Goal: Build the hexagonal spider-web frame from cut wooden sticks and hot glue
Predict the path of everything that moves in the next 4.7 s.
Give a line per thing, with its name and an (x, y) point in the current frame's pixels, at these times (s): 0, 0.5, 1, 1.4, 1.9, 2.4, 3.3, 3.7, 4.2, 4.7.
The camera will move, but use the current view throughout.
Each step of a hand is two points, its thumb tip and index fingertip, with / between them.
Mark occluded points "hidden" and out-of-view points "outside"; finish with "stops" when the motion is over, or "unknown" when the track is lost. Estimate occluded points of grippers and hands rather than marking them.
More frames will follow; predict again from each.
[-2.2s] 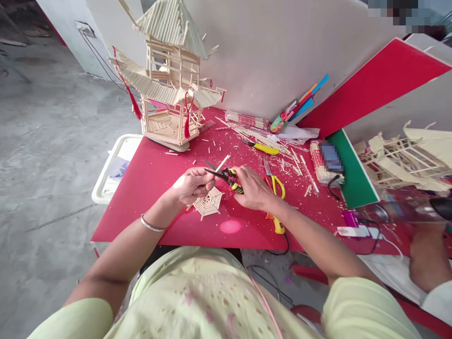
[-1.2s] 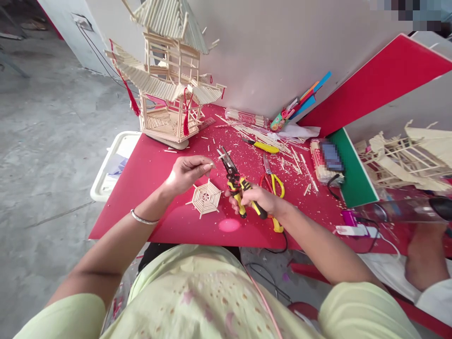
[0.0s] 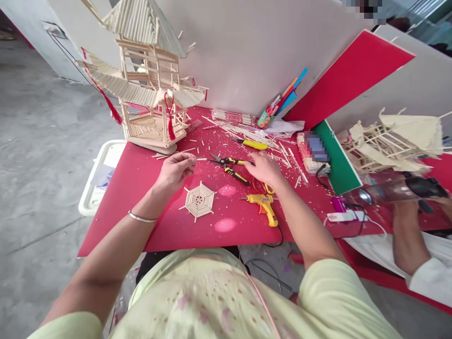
red and yellow handled scissors: (268, 187) (262, 165) (219, 172) (214, 166) (225, 160) (228, 154) (241, 147) (245, 147) (224, 158) (222, 158)
short wooden stick piece: (200, 159) (196, 159) (197, 157) (200, 156) (215, 149) (214, 142) (221, 148) (219, 148) (215, 142) (214, 145)
left hand: (199, 161)/(194, 160) (198, 157)/(194, 154) (201, 160)/(199, 155) (207, 155)/(207, 152) (217, 149)/(217, 146) (218, 143)/(214, 142) (220, 145)/(218, 148) (221, 151)/(220, 155) (219, 143)/(217, 141) (217, 144)/(215, 143)
right hand: (243, 163)/(248, 157) (265, 173)/(270, 158) (216, 179)/(220, 163) (214, 175)/(215, 158) (223, 165)/(224, 159) (223, 158)/(225, 153) (226, 147)/(231, 141) (231, 144)/(235, 140) (220, 163)/(223, 152) (219, 163)/(221, 153)

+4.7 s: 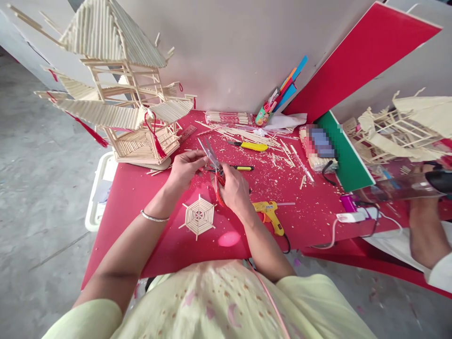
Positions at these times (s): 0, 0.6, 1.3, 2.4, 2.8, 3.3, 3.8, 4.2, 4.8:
red and yellow handled scissors: (218, 172) (218, 172) (217, 172) (271, 177) stops
yellow hot glue gun: (267, 211) (267, 211) (267, 211) (267, 211) (265, 211) (264, 203) (258, 204) stops
short wooden stick piece: (208, 159) (207, 159) (206, 158) (203, 183) (193, 197) (192, 200) stops
left hand: (211, 159)/(209, 156) (212, 161)/(209, 155) (212, 159)/(209, 155) (205, 187)/(202, 185) (196, 199)/(193, 200) (189, 202)/(193, 204) (190, 202)/(192, 203) (194, 204)/(188, 207) (190, 205)/(188, 209)
right hand: (215, 177)/(217, 165) (216, 178)/(218, 165) (214, 177)/(217, 168) (269, 180)/(278, 171) (271, 225)/(274, 219) (267, 217)/(267, 214) (213, 224)/(205, 217) stops

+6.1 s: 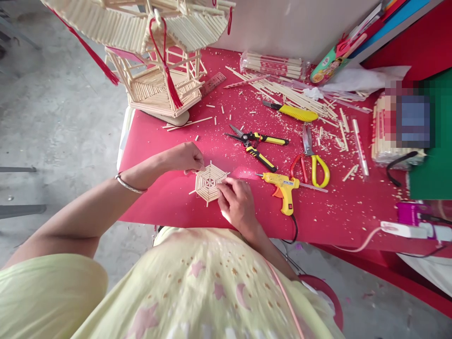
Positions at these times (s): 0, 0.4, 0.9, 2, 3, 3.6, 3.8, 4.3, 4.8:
red and yellow handled scissors: (309, 160) (309, 160) (309, 160) (309, 160) (310, 155) (276, 166) (238, 161) (227, 152) (227, 154)
short wooden stick piece: (203, 168) (203, 167) (202, 168) (210, 158) (228, 142) (230, 137) (219, 136) (215, 131) (214, 131)
left hand: (202, 170)/(198, 173) (201, 170)/(198, 173) (203, 171)/(197, 174) (211, 163)/(204, 168) (232, 147)/(227, 146) (234, 141)/(229, 141) (224, 138)/(222, 136) (219, 134)/(217, 132) (218, 134)/(217, 131)
right hand: (221, 194)/(214, 185) (285, 201)/(287, 190) (255, 198)/(252, 186) (243, 193)/(239, 181) (305, 169)/(317, 155) (262, 169)/(279, 150) (228, 165)/(238, 142) (223, 162)/(228, 141) (223, 160)/(225, 148)

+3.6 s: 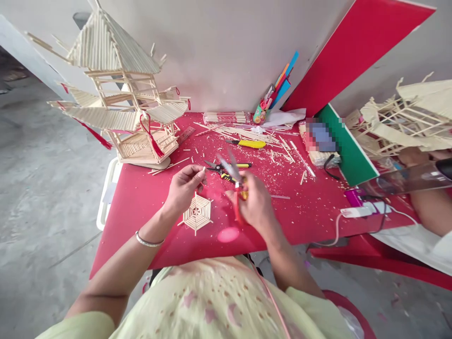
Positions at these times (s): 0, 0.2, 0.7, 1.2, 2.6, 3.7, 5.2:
red and yellow handled scissors: (238, 184) (213, 186) (206, 183) (206, 184) (237, 171) (287, 178) (287, 178)
short wooden stick piece: (203, 170) (196, 171) (192, 168) (192, 168) (192, 166) (190, 194) (190, 199)
left hand: (206, 172)/(204, 173) (199, 171)/(198, 170) (195, 169)/(194, 168) (196, 170)/(195, 168) (196, 166)/(194, 166) (187, 187)/(190, 194) (192, 203)/(188, 204)
right hand: (232, 188)/(241, 172) (208, 191)/(211, 173) (204, 189)/(205, 173) (203, 188)/(204, 179) (232, 173)/(238, 167) (199, 191)/(198, 195) (205, 211)/(201, 207)

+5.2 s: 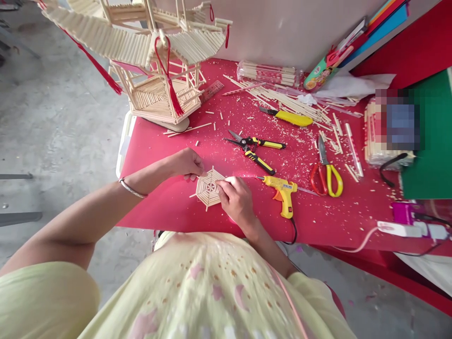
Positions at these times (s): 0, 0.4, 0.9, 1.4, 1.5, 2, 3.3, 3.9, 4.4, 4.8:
yellow hot glue gun: (282, 190) (282, 190) (282, 190) (294, 187) (270, 174) (223, 162) (219, 162) (218, 163) (220, 163) (232, 159)
short wooden stick piece: (206, 172) (204, 173) (205, 171) (198, 165) stops
left hand: (207, 177)/(202, 177) (206, 177)/(201, 177) (207, 176)/(201, 176) (198, 169)/(196, 171) stops
right hand: (220, 188)/(215, 183) (221, 188)/(215, 183) (267, 197)/(266, 186) (281, 202)/(285, 193) (271, 195)/(270, 185) (224, 170)/(231, 159) (224, 168)/(227, 158) (225, 169)/(226, 159) (226, 168)/(229, 159) (237, 166)/(240, 157)

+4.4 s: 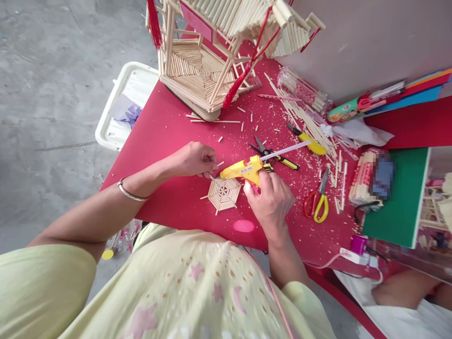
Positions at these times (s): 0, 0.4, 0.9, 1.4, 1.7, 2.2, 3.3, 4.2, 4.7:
yellow hot glue gun: (246, 170) (258, 170) (259, 169) (260, 169) (264, 177) (288, 198) stops
short wooden stick piece: (220, 165) (220, 165) (220, 165) (220, 164) (219, 165) (226, 170) (223, 175) stops
left hand: (219, 170)/(213, 170) (218, 170)/(214, 170) (219, 170)/(213, 170) (221, 170)/(214, 170) (220, 170)/(214, 171) (223, 175)/(217, 176) (222, 179)/(218, 180) stops
right hand: (252, 179)/(257, 170) (263, 180)/(268, 171) (266, 181)/(270, 171) (263, 181)/(270, 172) (263, 187)/(276, 180) (266, 206)/(276, 197) (227, 206)/(226, 196) stops

